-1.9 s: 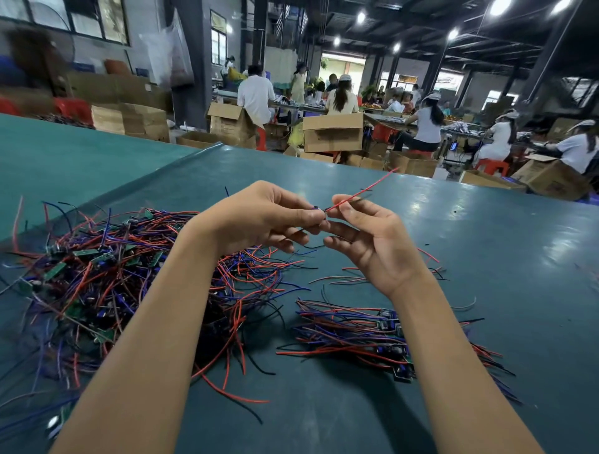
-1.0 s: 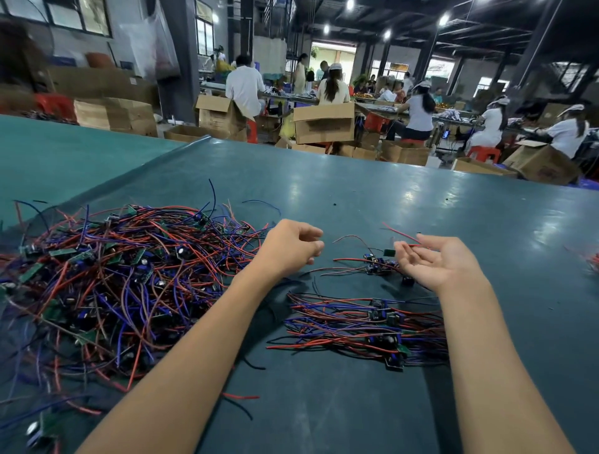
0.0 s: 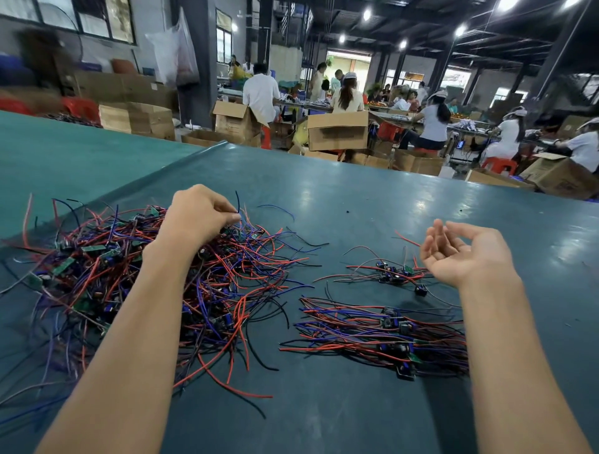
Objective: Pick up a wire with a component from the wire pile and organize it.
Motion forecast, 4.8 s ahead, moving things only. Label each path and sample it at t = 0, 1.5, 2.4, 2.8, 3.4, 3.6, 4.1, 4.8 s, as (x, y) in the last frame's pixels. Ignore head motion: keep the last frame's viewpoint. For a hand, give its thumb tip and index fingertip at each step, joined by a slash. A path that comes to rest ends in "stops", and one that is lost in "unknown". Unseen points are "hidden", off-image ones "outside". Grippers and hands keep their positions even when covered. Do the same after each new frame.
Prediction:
wired circuit board component: (234, 221) (340, 199) (329, 208) (328, 214) (321, 221) (322, 220) (305, 248) (308, 256)
left hand: (240, 217)/(235, 214) (314, 180)/(320, 197) (333, 197)/(333, 195) (330, 185)/(326, 195) (331, 189)/(330, 201) (332, 183)/(329, 197) (296, 188)/(294, 198) (284, 176)/(290, 178)
right hand: (438, 227)/(437, 223) (330, 213)/(318, 185) (319, 219)/(304, 220) (320, 196)/(302, 214) (316, 205)/(299, 217) (316, 200)/(300, 213) (292, 227)/(288, 248) (293, 240)/(292, 261)

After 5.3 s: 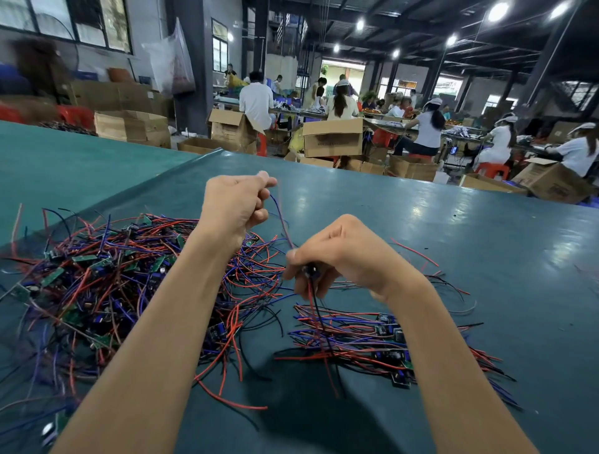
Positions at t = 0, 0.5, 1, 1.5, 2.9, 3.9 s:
wired circuit board component: (311, 271) (356, 217) (342, 215) (336, 261) (301, 204) (373, 210)
left hand: (262, 174)/(274, 183) (351, 216)/(344, 239) (349, 218)/(347, 230) (337, 265)/(329, 276) (307, 198)/(308, 213) (321, 250)/(320, 255)
right hand: (289, 254)/(288, 274) (346, 202)/(335, 211) (338, 195)/(323, 206) (382, 187)/(371, 199) (341, 206)/(332, 220) (374, 199)/(374, 207)

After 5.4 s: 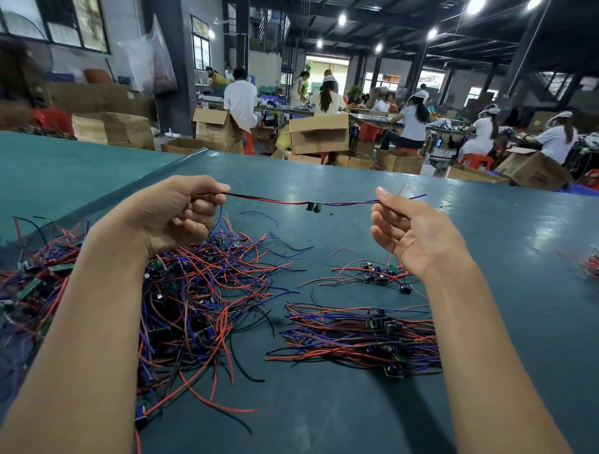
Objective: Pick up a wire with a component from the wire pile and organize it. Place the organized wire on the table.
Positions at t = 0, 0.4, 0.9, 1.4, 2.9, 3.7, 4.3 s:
wired circuit board component: (314, 206) (320, 200) (351, 228) (393, 302) hidden hidden hidden
wired circuit board component: hidden hidden hidden hidden (221, 208) (241, 215) (223, 238)
left hand: (231, 188)/(217, 198) (235, 194)/(230, 204) (276, 219)/(271, 232) (316, 298)/(304, 306) (232, 199)/(225, 201) (273, 165)/(266, 172) (250, 155)/(267, 190)
right hand: (375, 191)/(379, 202) (380, 195)/(381, 202) (411, 218)/(411, 223) (455, 301)/(457, 302) (427, 207)/(433, 231) (269, 245)/(265, 221) (238, 233)/(219, 254)

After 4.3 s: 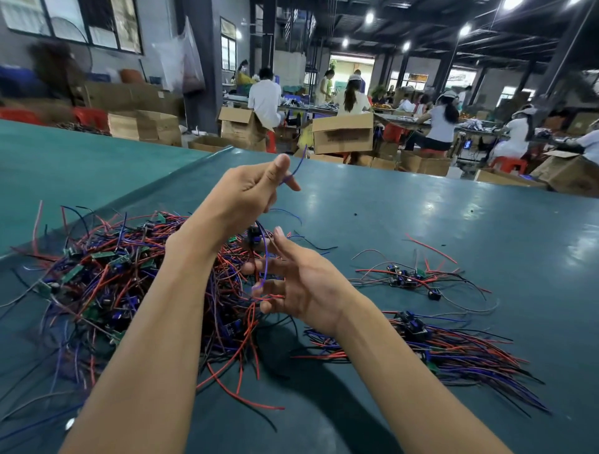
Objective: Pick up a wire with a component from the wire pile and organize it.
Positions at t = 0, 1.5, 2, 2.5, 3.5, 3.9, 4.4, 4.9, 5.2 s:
wired circuit board component: (255, 234) (306, 199) (342, 238) (337, 292) (294, 230) (276, 228) (272, 223) (329, 244) (327, 243)
left hand: (285, 153)/(298, 188) (321, 194)/(343, 175) (356, 236)/(353, 252) (354, 288)/(343, 305) (292, 221)/(303, 231) (278, 210)/(284, 230) (271, 211)/(279, 218) (325, 241)/(357, 241) (323, 241)/(352, 239)
right hand: (269, 230)/(249, 250) (339, 183)/(327, 203) (353, 210)/(347, 220) (374, 214)/(371, 222) (298, 243)/(291, 264) (276, 269)/(276, 289) (302, 323)/(323, 338) (377, 219)/(387, 248) (356, 240)/(362, 260)

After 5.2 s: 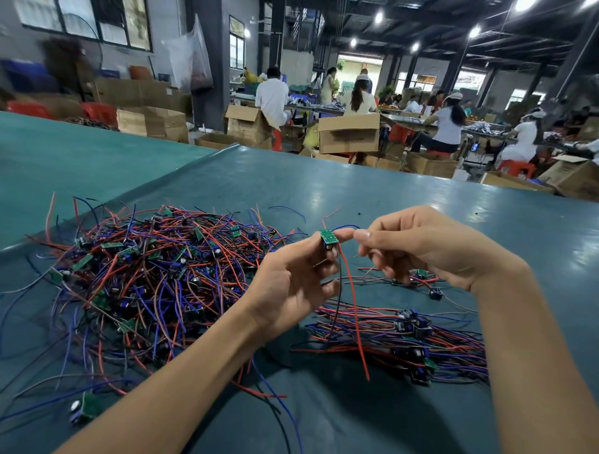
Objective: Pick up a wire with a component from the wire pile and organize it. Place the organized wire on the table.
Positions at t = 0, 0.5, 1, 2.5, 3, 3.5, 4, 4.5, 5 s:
wired circuit board component: (329, 239) (330, 251) (334, 240) (416, 317) (416, 320) (415, 319) hidden hidden hidden
left hand: (326, 237)/(354, 236) (332, 243)/(336, 258) (328, 238)/(329, 248) (379, 303)/(367, 294) (371, 316)/(357, 311) (233, 244)/(232, 227) (233, 232)/(228, 226) (240, 239)/(237, 232) (272, 220)/(271, 213)
right hand: (358, 236)/(363, 256) (339, 256)/(335, 256) (337, 257)/(343, 253) (436, 328)/(437, 326) (445, 348)/(441, 337) (447, 333)/(445, 330) (437, 310)/(444, 313) (437, 304)/(446, 309) (430, 297)/(438, 297)

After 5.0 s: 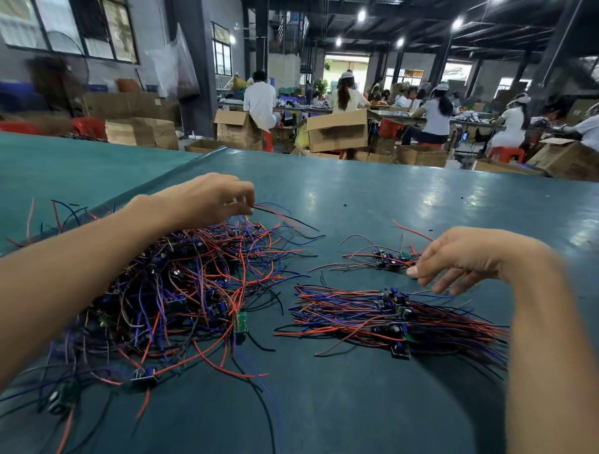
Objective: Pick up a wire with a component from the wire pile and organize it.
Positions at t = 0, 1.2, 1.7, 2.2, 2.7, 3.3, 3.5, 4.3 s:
wired circuit board component: (245, 206) (299, 230) (292, 247) (312, 260) (332, 290) (324, 285) (297, 240) (267, 226)
left hand: (251, 213)/(249, 206) (295, 222)/(311, 219) (299, 253)/(295, 240) (319, 274)/(322, 263) (346, 306)/(342, 298) (338, 300)/(333, 291) (298, 249)/(307, 245) (268, 216)/(269, 226)
right hand: (406, 275)/(416, 276) (316, 198)/(312, 214) (285, 237)/(296, 257) (306, 241)/(318, 246) (337, 207)/(349, 215) (355, 174)/(348, 197) (329, 197)/(330, 223) (267, 229)/(266, 248)

